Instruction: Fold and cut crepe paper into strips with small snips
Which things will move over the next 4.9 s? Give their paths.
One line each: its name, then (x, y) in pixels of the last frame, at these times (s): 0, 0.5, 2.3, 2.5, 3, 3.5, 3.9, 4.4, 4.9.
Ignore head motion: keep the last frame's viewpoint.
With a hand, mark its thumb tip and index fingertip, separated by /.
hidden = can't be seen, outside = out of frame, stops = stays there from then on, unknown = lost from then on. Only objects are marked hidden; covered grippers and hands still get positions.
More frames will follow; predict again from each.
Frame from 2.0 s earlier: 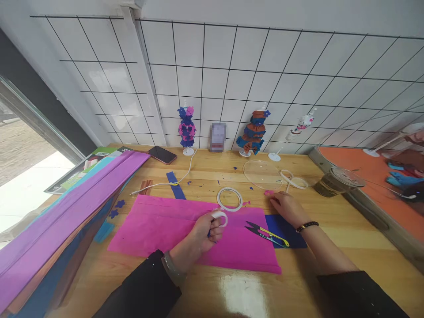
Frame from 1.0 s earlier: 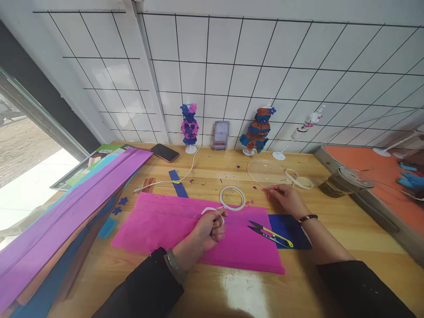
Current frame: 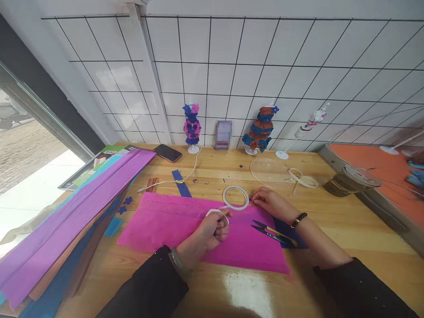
white tape backing strip bunch: (219, 213) (218, 213) (241, 238) (244, 237) (204, 206) (169, 216) (169, 216) (163, 210) (174, 213)
left hand: (228, 210)/(229, 217) (229, 211)/(230, 217) (236, 216)/(234, 221) (242, 220)/(236, 241) (218, 203)/(204, 211) (181, 202)/(172, 211) (177, 200)/(179, 204) (166, 196)/(176, 198) (179, 199)/(185, 198)
right hand: (256, 200)/(254, 204) (255, 200)/(250, 199) (232, 241)/(228, 233) (238, 235)/(232, 238) (213, 222)/(211, 231) (194, 182)/(196, 180) (188, 187)/(190, 187) (190, 193)/(187, 192) (234, 167)/(236, 163)

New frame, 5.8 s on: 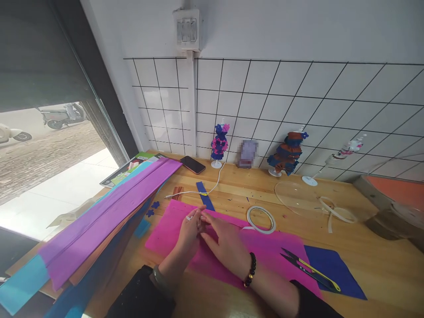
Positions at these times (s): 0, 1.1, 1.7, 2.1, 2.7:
white tape backing strip bunch: (195, 219) (209, 238) (208, 235) (205, 242) (207, 238)
left hand: (203, 210)/(205, 209) (220, 234)/(218, 213) (213, 221)/(215, 219) (213, 219)/(216, 220) (216, 223)/(215, 217)
right hand: (206, 233)/(199, 215) (216, 226)/(216, 234) (205, 244)/(205, 236) (210, 238)/(203, 243) (216, 235)/(214, 237)

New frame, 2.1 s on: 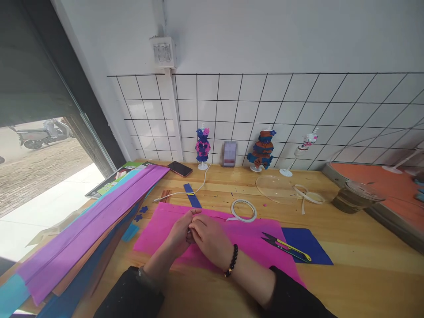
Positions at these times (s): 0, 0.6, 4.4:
left hand: (196, 212)/(200, 214) (198, 215)/(199, 211) (180, 221)/(202, 206)
right hand: (193, 228)/(186, 233) (199, 225)/(197, 227) (156, 258)/(151, 222)

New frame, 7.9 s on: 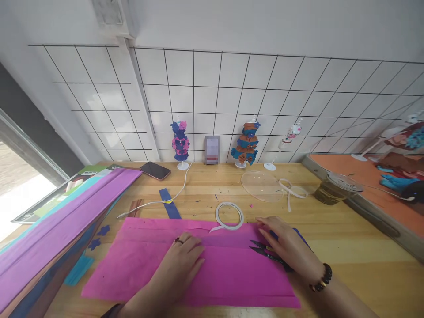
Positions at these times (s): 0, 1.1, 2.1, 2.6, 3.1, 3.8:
white double-sided tape roll: (229, 216) (229, 216) (229, 216) (229, 216) (237, 207) (237, 198)
right hand: (262, 230)/(255, 224) (292, 188)/(295, 191) (221, 309)/(202, 297) (232, 233)/(228, 232) (248, 222)/(243, 221) (238, 210)/(236, 211)

